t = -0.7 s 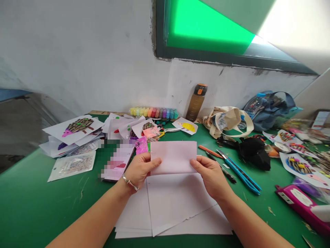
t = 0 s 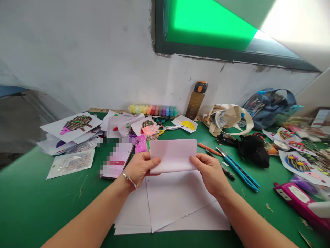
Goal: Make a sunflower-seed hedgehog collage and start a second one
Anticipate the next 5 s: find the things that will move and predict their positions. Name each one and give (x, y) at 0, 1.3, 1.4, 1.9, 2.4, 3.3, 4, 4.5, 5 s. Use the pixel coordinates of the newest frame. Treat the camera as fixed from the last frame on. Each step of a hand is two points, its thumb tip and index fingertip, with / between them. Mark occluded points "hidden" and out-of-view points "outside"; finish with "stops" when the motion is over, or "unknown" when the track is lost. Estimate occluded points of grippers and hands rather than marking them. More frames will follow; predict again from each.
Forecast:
folded white paper: (173, 156) (178, 153) (178, 152) (171, 148) (176, 152) (181, 148) (174, 146) (175, 147) (176, 148)
left hand: (165, 158)/(162, 158) (167, 158)/(164, 164) (168, 158)/(164, 167) (163, 154)/(158, 165) (167, 156)/(165, 161) (172, 163)/(168, 168) (172, 163)/(167, 173) stops
right hand: (192, 158)/(187, 154) (172, 166)/(171, 166) (173, 165)/(172, 165) (196, 148)/(196, 157) (183, 159)/(183, 168) (188, 158)/(189, 168) (181, 163)/(179, 172) (195, 152)/(195, 161) (183, 162)/(182, 171)

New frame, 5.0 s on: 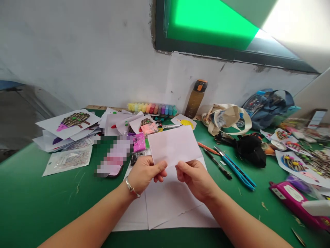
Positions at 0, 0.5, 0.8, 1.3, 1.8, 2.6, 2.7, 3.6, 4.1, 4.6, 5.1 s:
folded white paper: (174, 147) (177, 155) (181, 161) (172, 149) (172, 149) (175, 150) (177, 150) (172, 159) (175, 172) (171, 175) (171, 175)
blue utility knife: (236, 169) (236, 169) (236, 169) (236, 169) (236, 169) (236, 169) (236, 169) (236, 169) (236, 169) (233, 164) (216, 177)
left hand: (170, 162)/(165, 172) (173, 171)/(166, 181) (174, 176)/(167, 185) (172, 166)/(169, 174) (170, 166)/(167, 175) (170, 164)/(165, 171) (172, 166)/(167, 173) (154, 149)/(149, 159) (172, 185)/(176, 172) (171, 188)/(176, 178) (172, 188)/(176, 178)
right hand: (181, 160)/(180, 170) (211, 143)/(205, 149) (199, 166)/(191, 167) (172, 166)/(173, 176) (204, 146)/(203, 148) (185, 160)/(181, 165) (179, 165)/(176, 167) (190, 161)/(196, 171) (199, 163)/(203, 172) (233, 167)/(234, 164) (221, 177)/(212, 167)

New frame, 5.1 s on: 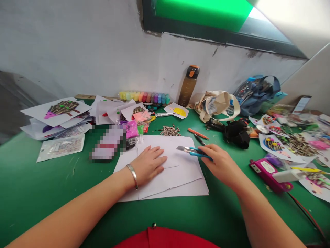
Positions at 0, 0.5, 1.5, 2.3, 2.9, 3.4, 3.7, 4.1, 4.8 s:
blue utility knife: (196, 152) (192, 164) (194, 166) (192, 166) (187, 168) (177, 172) (198, 161) (190, 155) (187, 156)
left hand: (162, 168)/(166, 160) (159, 169)/(165, 163) (160, 168)/(165, 161) (160, 168)/(165, 162) (161, 169)/(168, 151) (175, 174)/(174, 155) (161, 153)/(162, 145) (162, 152)/(161, 145) (161, 153)/(160, 148)
right hand: (206, 157)/(198, 149) (202, 168)/(195, 160) (204, 170)/(197, 161) (200, 169)/(194, 161) (196, 171)/(188, 162) (193, 175)/(184, 166) (205, 166)/(198, 158) (196, 161)/(192, 153) (195, 161)/(190, 153)

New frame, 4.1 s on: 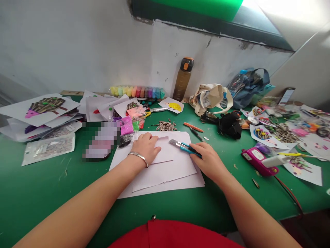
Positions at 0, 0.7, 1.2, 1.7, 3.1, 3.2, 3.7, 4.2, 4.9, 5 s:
blue utility knife: (187, 148) (185, 149) (187, 158) (188, 161) (188, 164) (187, 164) (187, 166) (181, 167) (176, 167) (177, 168)
right hand: (193, 153)/(188, 146) (191, 153)/(186, 146) (194, 161)/(187, 153) (194, 164)/(187, 157) (195, 169)/(187, 160) (196, 170)/(188, 161) (194, 171)/(186, 162) (190, 173)/(183, 163) (186, 174)/(178, 165) (185, 175)/(177, 165)

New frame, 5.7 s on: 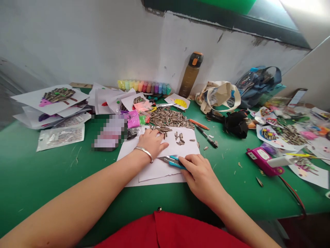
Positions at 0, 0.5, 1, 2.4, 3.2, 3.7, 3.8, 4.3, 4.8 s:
blue utility knife: (176, 162) (172, 162) (166, 162) (179, 168) (229, 151) (232, 156) stops
small bunch of sunflower seeds: (179, 138) (179, 138) (179, 138) (179, 138) (179, 138) (177, 133) (172, 126) hidden hidden
left hand: (167, 144)/(163, 138) (164, 142)/(164, 137) (164, 142)/(164, 138) (164, 144)/(162, 138) (165, 153)/(164, 142) (164, 153)/(165, 142) (164, 152)/(164, 142) (164, 152)/(164, 142) (163, 155)/(164, 145)
right hand: (184, 168)/(177, 159) (181, 169)/(174, 160) (176, 168)/(168, 161) (191, 174)/(182, 163) (231, 156)/(233, 151) (182, 141)/(175, 144) (179, 132)/(171, 134) (168, 127)/(160, 127) (178, 136)/(171, 139)

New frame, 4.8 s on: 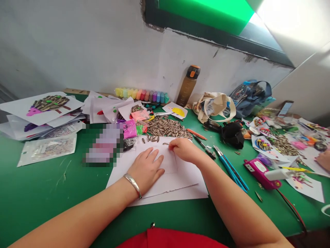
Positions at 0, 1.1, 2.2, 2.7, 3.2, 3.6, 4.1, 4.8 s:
folded white paper: (160, 161) (160, 162) (161, 162) (161, 162) (161, 162) (161, 162) (164, 162) (161, 167)
left hand: (162, 169)/(163, 158) (162, 173)/(163, 162) (162, 173)/(163, 162) (162, 172)/(164, 161) (162, 171)/(164, 161) (163, 171)/(166, 162) (165, 170)/(166, 163) (153, 163)/(159, 164)
right hand: (177, 148)/(170, 151) (176, 146)/(167, 144) (171, 138)/(164, 140) (192, 139)/(183, 139) (206, 145)/(194, 143) (196, 147)/(187, 145) (172, 150)/(170, 147) (173, 154)/(167, 157)

